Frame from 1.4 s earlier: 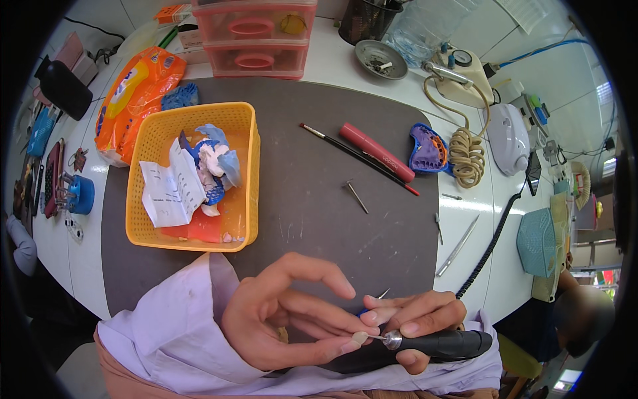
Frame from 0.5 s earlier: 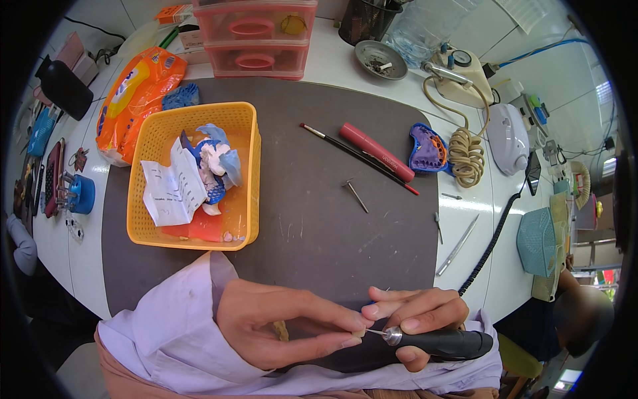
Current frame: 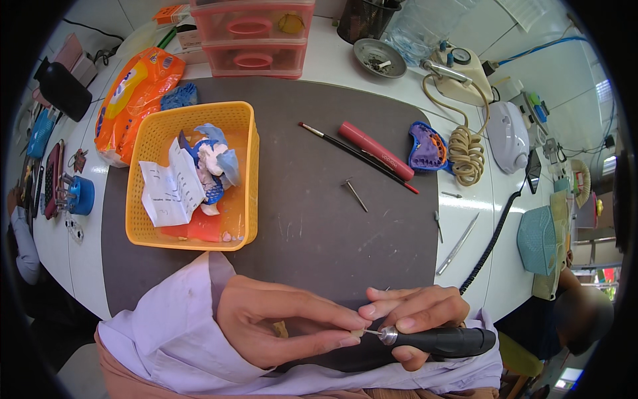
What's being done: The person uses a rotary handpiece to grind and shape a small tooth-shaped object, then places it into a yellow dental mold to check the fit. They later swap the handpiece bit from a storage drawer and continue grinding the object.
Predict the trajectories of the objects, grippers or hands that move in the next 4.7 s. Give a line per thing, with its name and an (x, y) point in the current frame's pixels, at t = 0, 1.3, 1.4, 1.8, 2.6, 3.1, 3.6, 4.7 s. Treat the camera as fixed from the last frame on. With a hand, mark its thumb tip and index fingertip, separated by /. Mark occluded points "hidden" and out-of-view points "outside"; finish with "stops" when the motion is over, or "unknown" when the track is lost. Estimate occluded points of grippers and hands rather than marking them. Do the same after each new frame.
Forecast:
left hand: (340, 340)/(359, 319) (337, 340)/(357, 322) (338, 341)/(357, 322) (339, 342)/(357, 323) (337, 338)/(353, 320) (333, 337)/(346, 322) (333, 337)/(340, 327) unknown

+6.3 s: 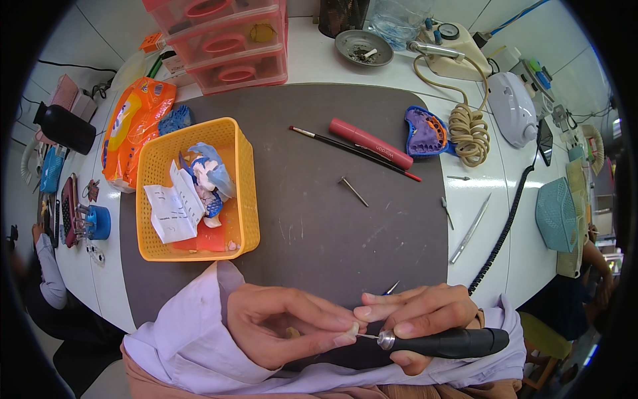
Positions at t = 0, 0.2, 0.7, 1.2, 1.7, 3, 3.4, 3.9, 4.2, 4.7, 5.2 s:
small ivory tooth-shaped piece: (353, 329) (353, 330) (353, 329) (354, 337) (354, 335) (355, 338) (355, 337) (351, 342) stops
left hand: (338, 338)/(335, 330) (338, 339)/(337, 331) (339, 338)/(338, 329) (336, 345)/(338, 334) (337, 346)/(339, 332) (336, 347)/(335, 335) (338, 347)/(337, 336) (332, 349)/(332, 336) (332, 351)/(331, 340) stops

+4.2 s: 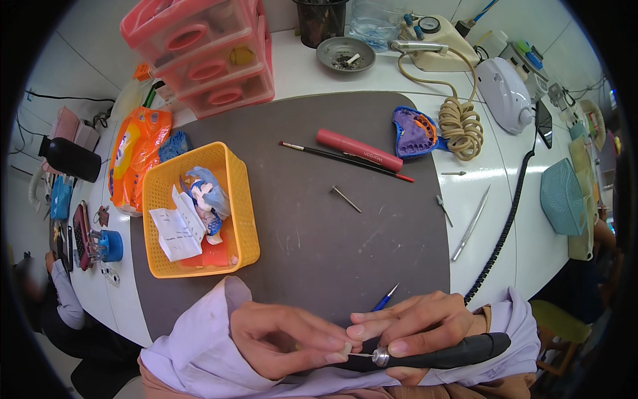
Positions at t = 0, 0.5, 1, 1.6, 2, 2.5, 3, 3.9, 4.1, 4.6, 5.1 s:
black rotary handpiece: (445, 355) (443, 356) (443, 355) (451, 344) (440, 372) (439, 367) (448, 349) (441, 352) (440, 357) (433, 357) (430, 358)
small ivory tooth-shaped piece: (346, 349) (345, 348) (346, 347) (348, 344) (350, 339) (352, 333) (353, 333) (355, 334) (356, 331) (351, 331) (353, 335)
left hand: (331, 354)/(327, 344) (331, 354)/(331, 345) (333, 354)/(330, 347) (333, 352)/(334, 336) (337, 349)/(320, 291) (336, 344)/(339, 333) (333, 343)/(343, 330) (338, 344)/(344, 311) (338, 343)/(346, 318) (340, 341)/(343, 324) (337, 342)/(346, 325)
right hand: (383, 369)/(392, 344) (379, 368)/(393, 343) (381, 366)/(391, 344) (394, 367)/(409, 339) (391, 369)/(401, 358) (393, 369)/(409, 349) (398, 357)/(421, 330) (392, 363)/(412, 332) (392, 368)/(413, 337) (386, 371)/(405, 334) (384, 367)/(387, 340)

